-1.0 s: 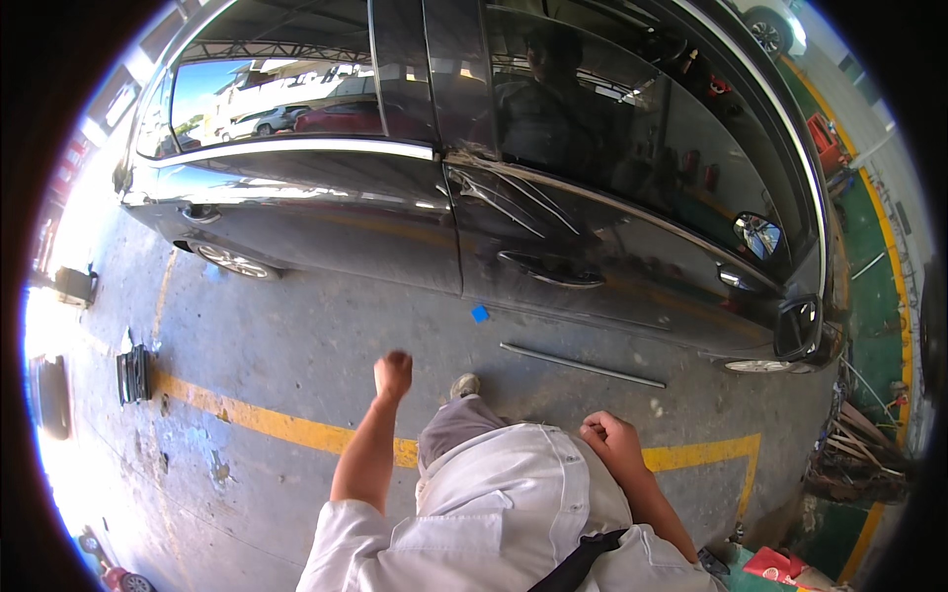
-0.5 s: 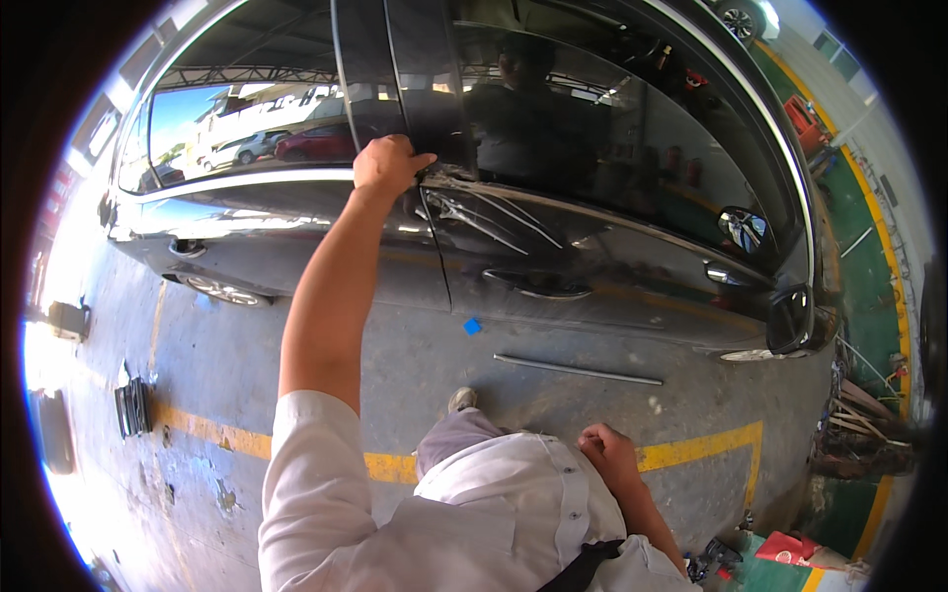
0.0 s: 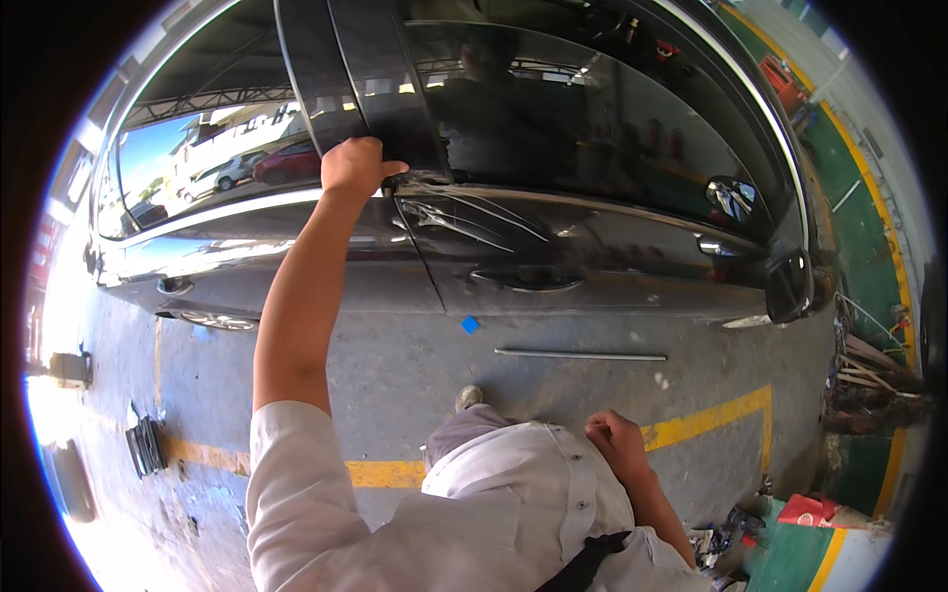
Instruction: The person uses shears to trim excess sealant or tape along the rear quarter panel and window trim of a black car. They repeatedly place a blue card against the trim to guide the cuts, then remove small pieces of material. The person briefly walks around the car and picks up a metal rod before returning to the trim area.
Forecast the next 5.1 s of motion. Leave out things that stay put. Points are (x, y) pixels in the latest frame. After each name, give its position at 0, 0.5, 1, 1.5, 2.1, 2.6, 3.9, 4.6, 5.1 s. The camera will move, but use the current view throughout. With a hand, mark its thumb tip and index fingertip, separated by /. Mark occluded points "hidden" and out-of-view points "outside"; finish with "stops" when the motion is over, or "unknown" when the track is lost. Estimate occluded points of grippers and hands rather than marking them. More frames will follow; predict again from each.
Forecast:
long silver metal trim strip: (581, 355) (581, 355) (581, 355) (581, 355) (581, 355) (581, 355) (562, 382) (566, 456) outside
left hand: (402, 166)/(369, 164) (516, 249)/(494, 200) (498, 348)/(498, 322) (424, 457)/(417, 460) (440, 469)/(435, 466) (446, 502)/(442, 502) (528, 396)/(528, 396) (397, 524)/(396, 518) outside
right hand: (589, 429)/(594, 423) (591, 436)/(596, 432) (596, 440)/(600, 437) (589, 430)/(593, 425) (581, 433)/(584, 427) (568, 455)/(571, 445) (654, 428)/(659, 426) (563, 467)/(561, 448) (386, 483)/(376, 396)

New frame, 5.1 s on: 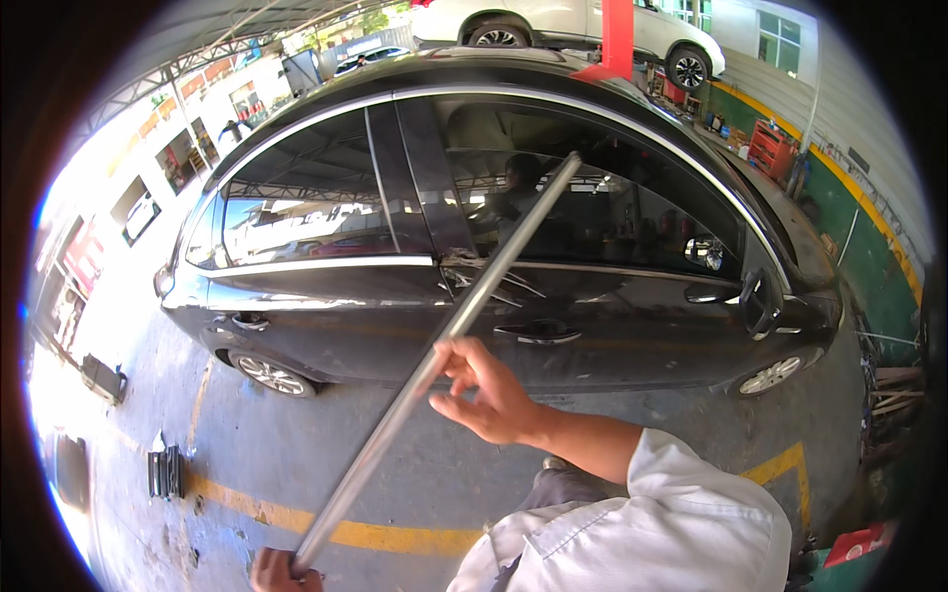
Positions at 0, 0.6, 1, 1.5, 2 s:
long silver metal trim strip: (441, 355) (476, 157) (522, 118) hidden hidden
left hand: (297, 575)/(291, 571) (337, 181)/(329, 169) (507, 279)/(475, 279) outside/(280, 576) outside
right hand: (433, 405)/(437, 350) (510, 175)/(518, 130) (514, 123)/(519, 107) (320, 440)/(304, 427) (225, 536)/(219, 530)

